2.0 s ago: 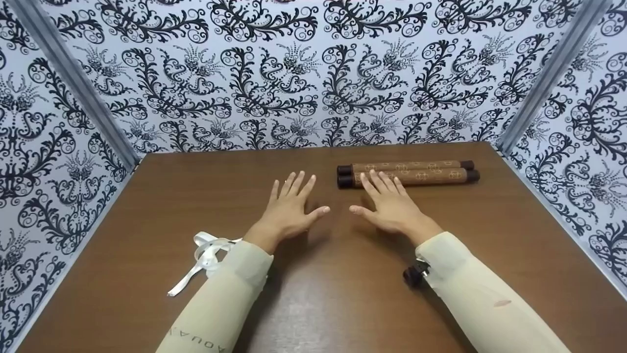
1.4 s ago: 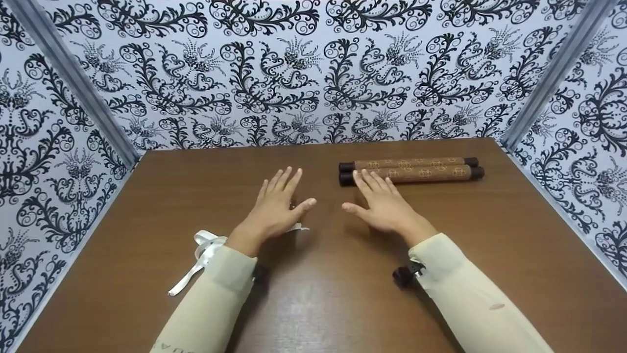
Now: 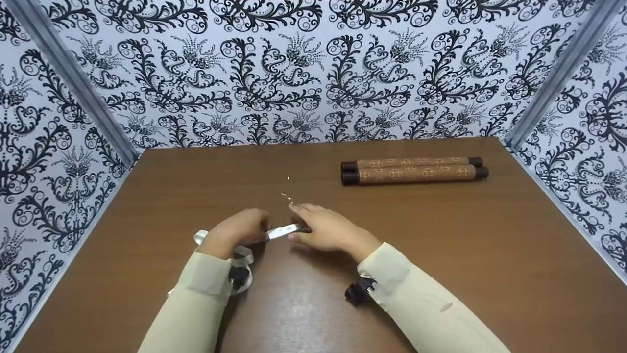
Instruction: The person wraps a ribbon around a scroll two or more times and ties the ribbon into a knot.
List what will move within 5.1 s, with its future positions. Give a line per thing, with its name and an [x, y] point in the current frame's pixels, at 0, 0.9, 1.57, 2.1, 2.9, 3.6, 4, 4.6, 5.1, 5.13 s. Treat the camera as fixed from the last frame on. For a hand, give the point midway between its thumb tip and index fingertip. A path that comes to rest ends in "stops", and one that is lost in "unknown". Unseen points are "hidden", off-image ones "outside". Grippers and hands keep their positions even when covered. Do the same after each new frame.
white satin ribbon: [278, 232] [292, 225] [303, 225] [313, 224] [319, 227] [322, 231] stops
left hand: [268, 238] [293, 231] [297, 232] [297, 230] [288, 230] [280, 236] stops
right hand: [291, 223] [295, 232] [319, 229] [353, 229] [401, 231] [426, 231] [436, 231] [436, 192] [414, 157] [414, 156]

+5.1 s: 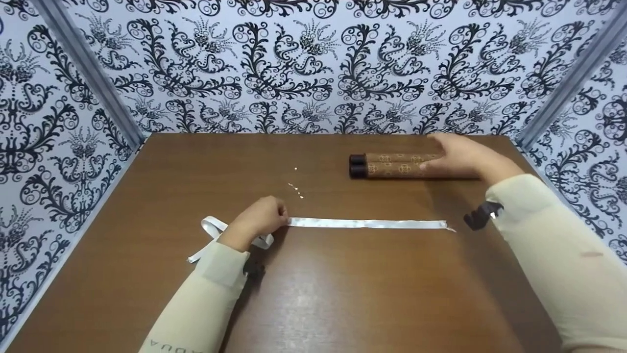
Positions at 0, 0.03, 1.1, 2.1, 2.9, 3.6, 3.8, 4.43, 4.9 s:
brown patterned double-roller scroll: [419, 166] [419, 166] [415, 165] [416, 166] [423, 166] [412, 173] [403, 181] [382, 207] [370, 217]
right hand: [425, 153] [425, 152] [418, 168] [422, 169] [427, 174] [410, 176] [402, 185] [378, 205] [365, 216]

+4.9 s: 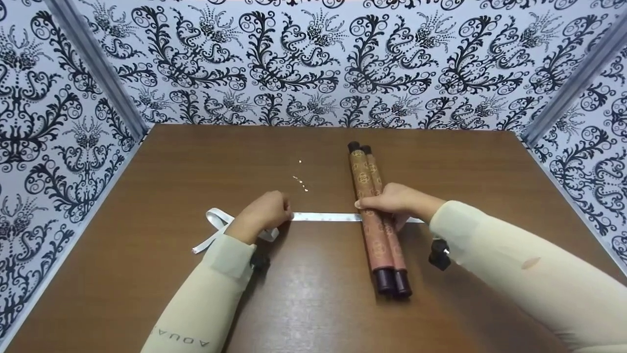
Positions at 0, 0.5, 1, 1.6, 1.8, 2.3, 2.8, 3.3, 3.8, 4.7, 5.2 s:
left hand: [289, 219] [290, 219] [290, 219] [290, 218] [290, 219] [291, 218] [290, 218] [298, 209] [314, 200] [317, 208] [316, 212]
right hand: [370, 210] [368, 207] [367, 203] [382, 199] [395, 200] [404, 222] [401, 213] [404, 216] [411, 209] [431, 197] [446, 191]

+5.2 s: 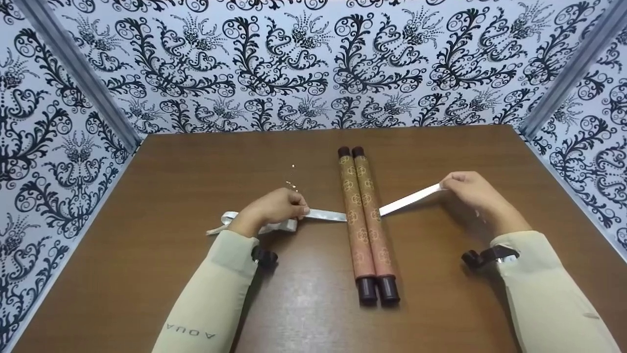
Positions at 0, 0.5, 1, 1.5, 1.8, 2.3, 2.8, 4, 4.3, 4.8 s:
white satin ribbon: [331, 216] [332, 211] [332, 208] [333, 211] [333, 212] [333, 208] [334, 208] [394, 202] [396, 200] [399, 199]
left hand: [309, 217] [312, 210] [314, 203] [321, 205] [324, 205] [323, 205] [323, 207] [317, 195] [316, 192] [321, 189]
right hand: [442, 190] [450, 190] [453, 196] [423, 193] [386, 216] [388, 213] [396, 216] [438, 177] [447, 170] [463, 164]

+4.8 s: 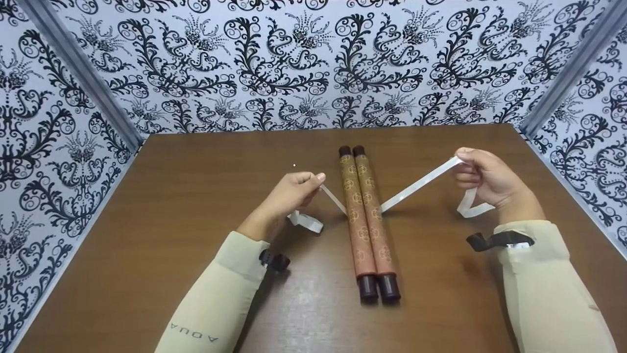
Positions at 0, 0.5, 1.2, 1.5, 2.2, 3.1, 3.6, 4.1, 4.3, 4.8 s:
white satin ribbon: [400, 197] [401, 211] [390, 212] [391, 213] [389, 207] [375, 190] [376, 180] [371, 179] [369, 180] [371, 184]
left hand: [322, 188] [327, 188] [340, 176] [358, 169] [370, 178] [382, 190] stops
right hand: [463, 162] [441, 186] [403, 211] [407, 218] [396, 218] [381, 192] [373, 164] [365, 160] [363, 162] [355, 170]

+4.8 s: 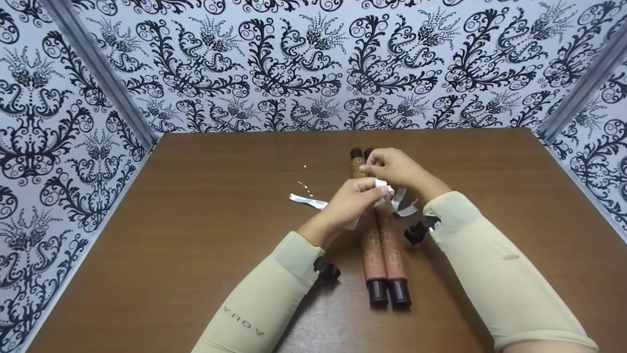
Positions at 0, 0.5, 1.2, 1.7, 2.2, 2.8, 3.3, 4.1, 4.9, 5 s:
left hand: [392, 196] [389, 194] [387, 192] [382, 188] [380, 188] [367, 178] [379, 213] [385, 202] stops
right hand: [366, 173] [374, 171] [385, 187] [385, 200] [385, 206] [385, 203] [385, 202] [385, 192] [408, 168] [412, 166]

